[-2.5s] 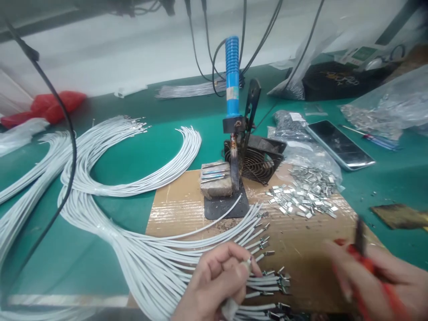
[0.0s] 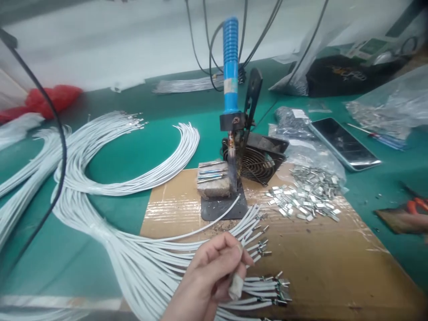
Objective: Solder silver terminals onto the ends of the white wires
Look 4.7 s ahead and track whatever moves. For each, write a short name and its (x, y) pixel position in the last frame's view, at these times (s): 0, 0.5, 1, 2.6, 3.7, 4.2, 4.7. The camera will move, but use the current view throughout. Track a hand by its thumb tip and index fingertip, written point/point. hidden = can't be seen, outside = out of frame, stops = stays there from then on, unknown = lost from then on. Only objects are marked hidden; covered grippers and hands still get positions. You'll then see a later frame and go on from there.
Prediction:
red-handled cutters: (357, 244) (404, 209) hidden hidden hidden hidden hidden
white wire: (224, 257) (225, 256) (233, 260) (232, 269) (230, 266) (233, 263) (227, 250)
thin solder wire: (326, 295) (308, 282) (304, 275) hidden (318, 270) (318, 263) (294, 275)
left hand: (244, 242)/(246, 264) (248, 245)/(240, 265) (258, 248)/(241, 265) (271, 251)/(243, 278) (254, 252)/(242, 270) (257, 248)/(246, 268) (251, 227)/(240, 241)

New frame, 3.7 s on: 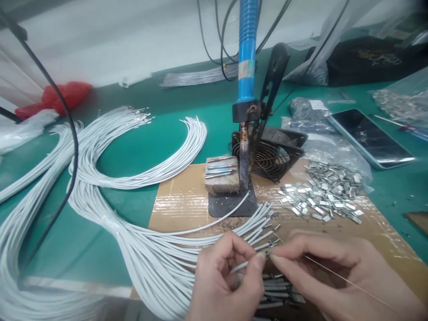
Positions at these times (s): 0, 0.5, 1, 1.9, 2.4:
white wire: (241, 266) (243, 263) (238, 250) (240, 250) (233, 241)
thin solder wire: (342, 278) (342, 270) (315, 282) (301, 258) (312, 256)
left hand: (267, 253)/(253, 270) (270, 249)/(258, 269) (265, 227)/(251, 241) (265, 236)/(257, 243) (255, 222)/(249, 232)
right hand: (269, 261)/(270, 280) (265, 254)/(274, 274) (263, 247)/(260, 251) (272, 236)/(276, 258) (264, 236)/(260, 228)

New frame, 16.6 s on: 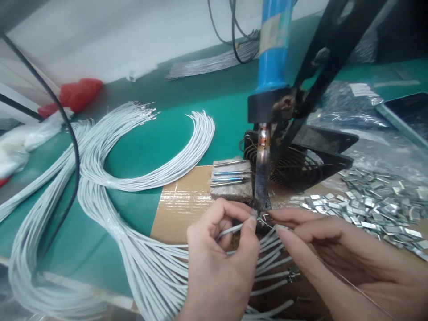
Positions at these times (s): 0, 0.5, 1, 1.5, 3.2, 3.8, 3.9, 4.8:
white wire: (231, 230) (231, 231) (231, 230) (232, 230) (235, 268) hidden hidden hidden
white wire: hidden hidden hidden hidden hidden hidden outside (257, 265)
thin solder wire: (318, 255) (321, 263) (322, 266) (322, 266) hidden outside outside outside
small silver terminal: hidden hidden hidden hidden hidden hidden (360, 234) (376, 252)
left hand: (255, 217)/(255, 227) (253, 219)/(255, 229) (254, 218)/(256, 228) (256, 218)/(256, 228) (215, 255)/(221, 262) unknown

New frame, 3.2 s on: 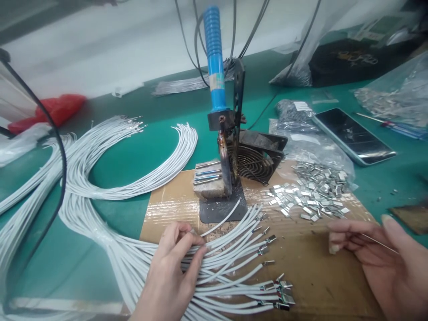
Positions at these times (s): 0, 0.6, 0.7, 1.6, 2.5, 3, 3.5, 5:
white wire: hidden hidden (250, 276) (229, 239) (227, 250) (231, 257) (234, 268) (231, 263)
thin solder wire: hidden (364, 266) (364, 268) outside (314, 280) (314, 279) (331, 286) (301, 280)
small silver terminal: hidden hidden (304, 210) (319, 223) (251, 247) (252, 253) (261, 271) (253, 241)

